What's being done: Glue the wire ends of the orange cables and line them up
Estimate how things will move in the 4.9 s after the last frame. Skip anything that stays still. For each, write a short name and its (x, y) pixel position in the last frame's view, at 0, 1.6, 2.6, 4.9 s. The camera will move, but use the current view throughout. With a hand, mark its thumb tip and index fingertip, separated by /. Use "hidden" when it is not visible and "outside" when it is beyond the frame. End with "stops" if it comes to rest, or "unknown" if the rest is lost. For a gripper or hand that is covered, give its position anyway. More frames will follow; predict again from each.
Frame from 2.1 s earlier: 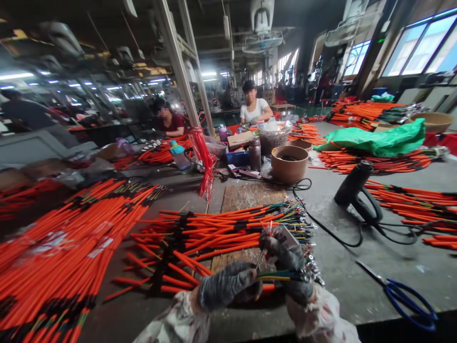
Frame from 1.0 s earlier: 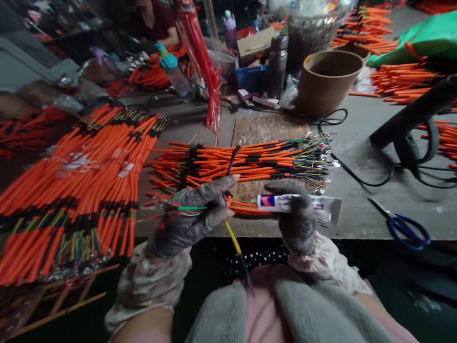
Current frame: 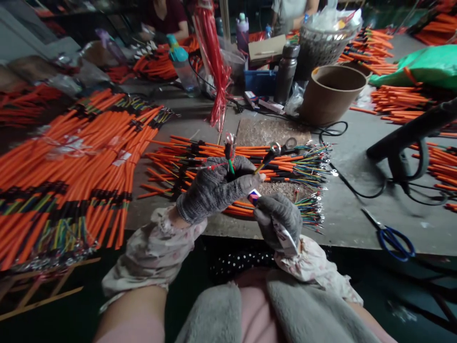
white glue tube: (275, 224) hidden (312, 202) (290, 226)
orange cable with colored wire ends: (225, 181) (225, 197) hidden hidden
orange cable with colored wire ends: hidden hidden (243, 175) (239, 201)
left hand: (266, 175)/(257, 178) (268, 198)/(269, 194) (281, 184)/(285, 181) (287, 202)/(291, 199)

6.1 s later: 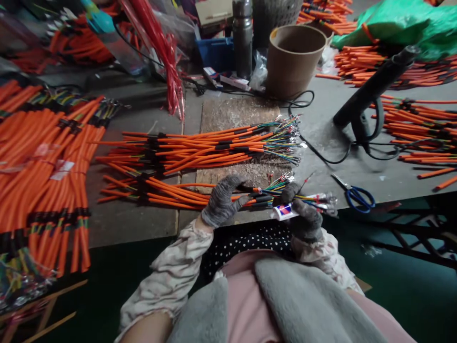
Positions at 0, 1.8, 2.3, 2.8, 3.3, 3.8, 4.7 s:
white glue tube: (293, 211) (286, 183) (260, 192) (259, 174) (235, 192) (230, 183) (256, 206)
orange cable with colored wire ends: hidden (192, 165) (209, 195) (186, 171) (110, 195) (136, 176) (173, 148)
left hand: (251, 196)/(250, 184) (213, 133)/(226, 137) unknown
right hand: (295, 203)/(287, 200) (278, 177)/(272, 179) (242, 177)/(238, 173) (266, 167)/(246, 167) (216, 185)/(214, 180) (218, 178)/(214, 175) (250, 209)/(244, 191)

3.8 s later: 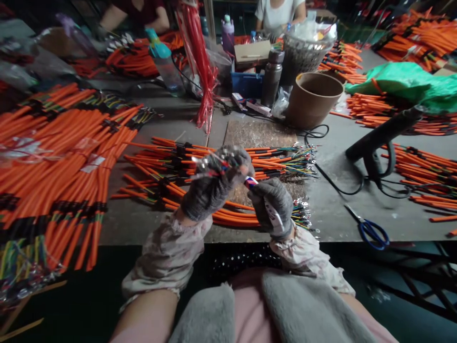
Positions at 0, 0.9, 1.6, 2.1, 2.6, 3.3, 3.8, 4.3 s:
white glue tube: (266, 202) (282, 226) (319, 207) (299, 205) (306, 205) (338, 225) (350, 235) (297, 219)
orange cable with colored wire ends: (232, 191) (248, 178) (247, 178) (243, 191) (241, 195) stops
orange cable with colored wire ends: hidden hidden hidden hidden (252, 166) (290, 171) (283, 198) hidden
right hand: (253, 196)/(253, 192) (276, 229)/(270, 210) (317, 198)/(303, 193) (298, 200)/(292, 199) (305, 199)/(294, 200) (316, 207)/(305, 198) (319, 210)/(317, 210) (283, 212)/(276, 205)

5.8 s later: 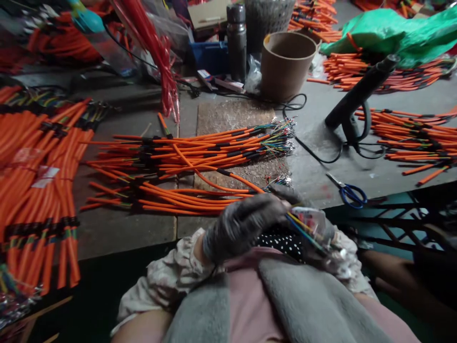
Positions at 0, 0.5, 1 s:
orange cable with colored wire ends: (232, 175) (217, 176) (227, 179)
left hand: (259, 216)/(277, 206) (254, 185)/(256, 180) (286, 198)/(288, 188)

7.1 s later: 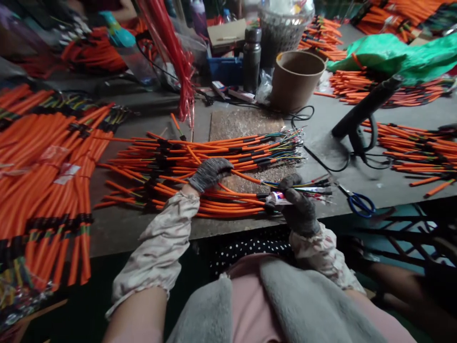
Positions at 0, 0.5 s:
white glue tube: (287, 198) (314, 185)
orange cable with colored wire ends: (225, 170) (231, 193)
left hand: (231, 171)/(232, 168) (251, 164)/(253, 159)
right hand: (289, 190)/(288, 186) (304, 179)/(298, 177)

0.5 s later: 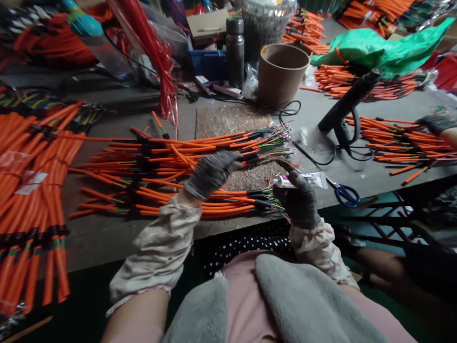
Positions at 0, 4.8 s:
white glue tube: (300, 180) (274, 199)
left hand: (237, 163)/(239, 157) (222, 215)/(226, 172)
right hand: (289, 175)/(284, 174) (256, 194)/(256, 186)

